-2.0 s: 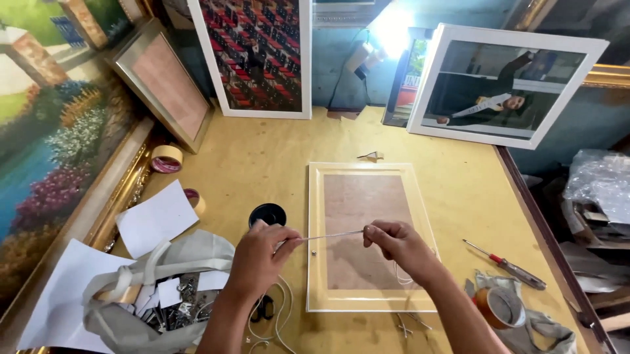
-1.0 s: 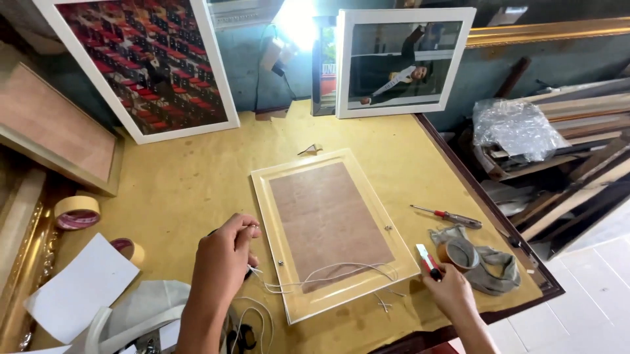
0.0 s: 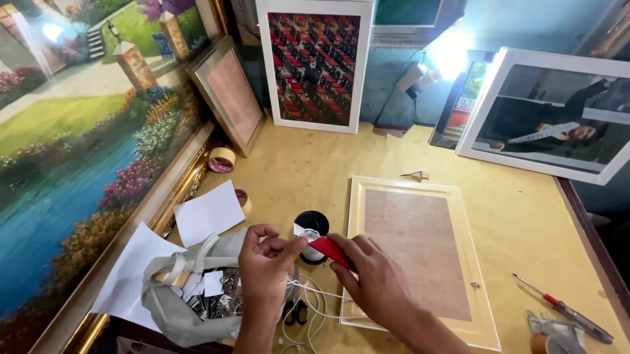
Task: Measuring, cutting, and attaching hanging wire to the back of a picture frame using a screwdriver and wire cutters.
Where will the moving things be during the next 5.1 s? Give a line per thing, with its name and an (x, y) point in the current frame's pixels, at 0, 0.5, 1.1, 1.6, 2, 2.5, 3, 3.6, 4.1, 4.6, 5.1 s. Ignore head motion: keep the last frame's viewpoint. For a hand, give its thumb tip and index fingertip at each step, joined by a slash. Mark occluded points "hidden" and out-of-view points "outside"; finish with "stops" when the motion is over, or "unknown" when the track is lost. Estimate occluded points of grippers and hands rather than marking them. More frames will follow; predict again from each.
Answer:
red utility knife: (329, 249) (390, 225) (411, 241) (487, 268) (490, 273) (502, 292) stops
length of white hanging cord: (315, 292) (351, 290) (368, 296) (373, 306) (372, 318) (392, 340) (402, 335) (393, 313) (417, 316) stops
left hand: (303, 238)/(277, 237) (377, 224)/(374, 213) (406, 233)/(397, 241) (337, 248)/(330, 266) (348, 265)/(341, 251) (377, 279)/(372, 265) (408, 288)/(405, 279) (363, 277)/(362, 272) (363, 275)/(362, 274) (360, 278)/(359, 273) (357, 278)/(359, 269)
right hand: (332, 265)/(331, 237) (398, 244)/(400, 215) (417, 255)/(423, 229) (491, 274)/(493, 270) (464, 288)/(472, 275) (464, 303)/(459, 292) (424, 285)/(410, 276) (416, 263)/(409, 260) (369, 283)/(370, 275) (367, 290)/(366, 285) (367, 288)/(368, 274)

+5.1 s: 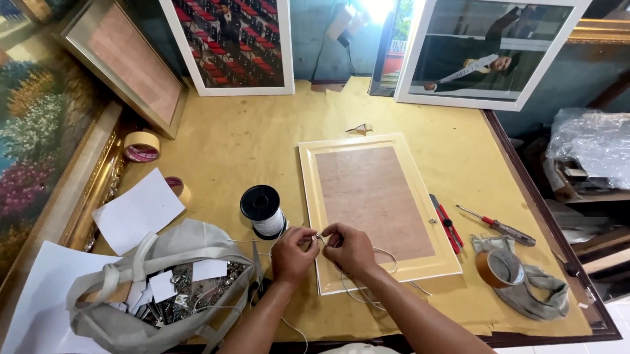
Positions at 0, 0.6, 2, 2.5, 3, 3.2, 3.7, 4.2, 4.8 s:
length of white hanging cord: (379, 264) (377, 263) (348, 236) (351, 205) (466, 165) (443, 164) (345, 217) (359, 221) (358, 225)
left hand: (316, 243)/(316, 234) (318, 243)/(316, 234) (336, 211)/(335, 211) (321, 193)/(335, 190) (330, 231)/(339, 230) (333, 242)/(335, 242) (335, 223)/(332, 228) (321, 239)/(319, 236) (331, 234)/(320, 246)
right hand: (327, 249)/(326, 236) (327, 248)/(327, 234) (347, 234)/(330, 205) (395, 155)/(383, 143) outside (611, 98)/(600, 85) (363, 227)/(353, 224) (334, 231)/(327, 235) (333, 237)/(327, 242)

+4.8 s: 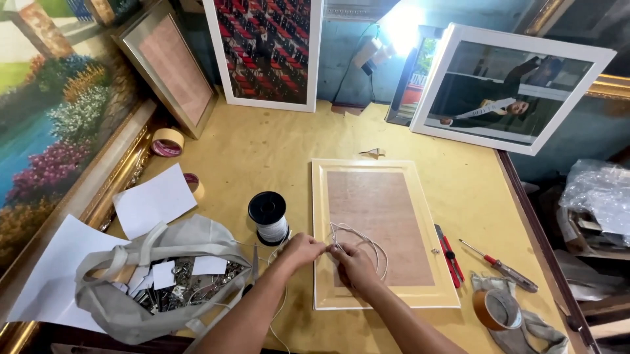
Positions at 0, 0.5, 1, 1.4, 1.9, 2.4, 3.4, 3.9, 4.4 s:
left hand: (331, 245)/(319, 256) (321, 254)/(314, 246) (320, 251)/(323, 247) (325, 252)/(322, 249) (323, 253)/(319, 254) (320, 249)/(321, 247) (322, 246)/(314, 250) (327, 261)/(330, 244) (327, 256)/(332, 242)

